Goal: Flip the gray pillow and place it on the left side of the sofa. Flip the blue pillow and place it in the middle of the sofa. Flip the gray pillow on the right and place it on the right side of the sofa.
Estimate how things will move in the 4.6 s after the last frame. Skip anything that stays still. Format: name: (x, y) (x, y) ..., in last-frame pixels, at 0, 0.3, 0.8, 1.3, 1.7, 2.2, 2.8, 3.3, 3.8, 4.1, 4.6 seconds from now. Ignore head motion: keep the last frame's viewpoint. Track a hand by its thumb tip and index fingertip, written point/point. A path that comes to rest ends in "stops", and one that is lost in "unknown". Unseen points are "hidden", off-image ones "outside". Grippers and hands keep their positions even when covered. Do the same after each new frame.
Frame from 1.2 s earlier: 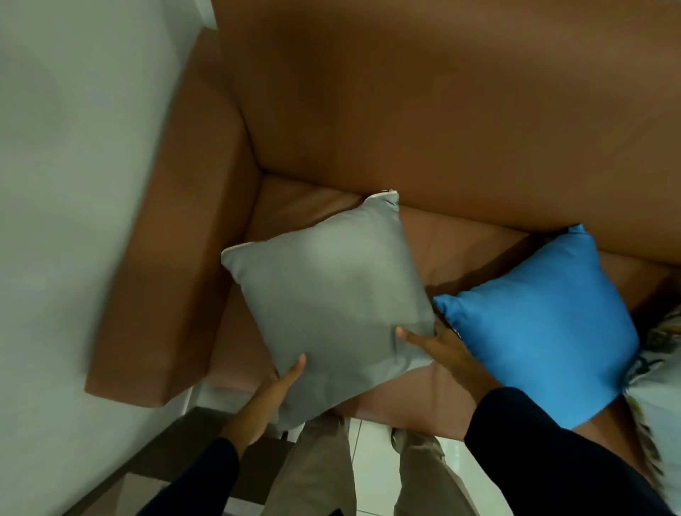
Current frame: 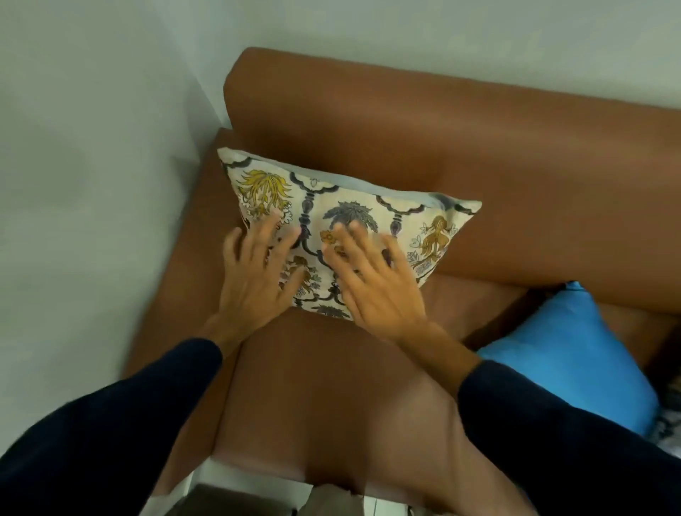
gray-backed cream floral pillow: (340, 236) (341, 248) (489, 319) stops
blue pillow with fan pattern: (575, 367) (575, 367) (575, 367) (582, 421) (616, 377) (548, 295) (527, 282) stops
gray-backed cream floral pillow: (670, 423) (670, 423) (670, 423) (670, 423) (670, 423) (670, 423) (670, 423) (658, 422) outside outside (650, 295)
left hand: (303, 263)/(290, 222) (312, 316)/(320, 278) (398, 396)/(395, 367) (571, 415)/(505, 354) (584, 361)/(534, 319) (541, 325)/(545, 268) (502, 427)/(498, 384) outside/(667, 374) outside outside outside
right hand: (341, 279)/(332, 238) (355, 320)/(341, 285) (509, 398)/(514, 382) (636, 473)/(626, 454) outside (627, 282)/(646, 250) (593, 397)/(603, 377) outside outside outside outside

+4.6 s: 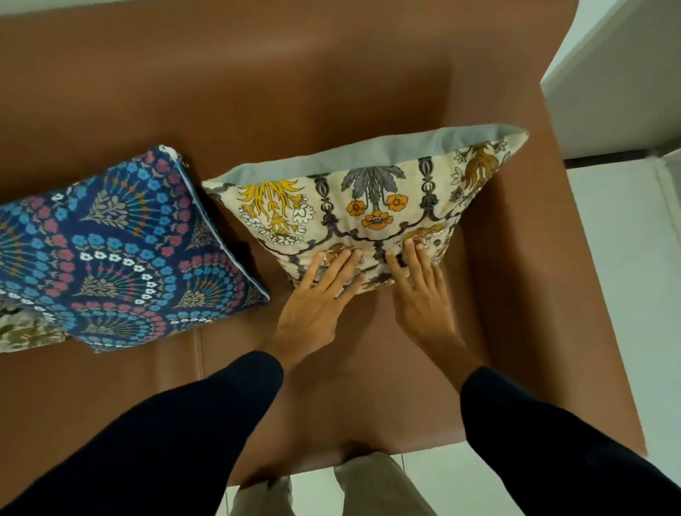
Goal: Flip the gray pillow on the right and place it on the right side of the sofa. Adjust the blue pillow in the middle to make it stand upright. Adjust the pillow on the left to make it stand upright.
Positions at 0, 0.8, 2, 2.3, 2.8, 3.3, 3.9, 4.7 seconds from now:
gray-backed cream floral pillow: (23, 328) (23, 328) (23, 328) (23, 328) (23, 328) (23, 328) (23, 328) outside
blue pillow with fan pattern: (122, 255) (122, 255) (122, 255) (122, 255) (141, 284) (159, 226) stops
gray-backed cream floral pillow: (362, 207) (368, 204) (433, 208) stops
left hand: (332, 314)/(358, 268) (336, 250)/(290, 197) (323, 210)/(282, 137) (13, 261)/outside outside (71, 217)/(18, 123) outside outside
right hand: (401, 291)/(392, 250) (423, 234)/(450, 210) (370, 304)/(374, 312) (188, 280)/(228, 241) (156, 333)/(222, 304) (208, 276)/(240, 270) (54, 346)/(97, 321) outside

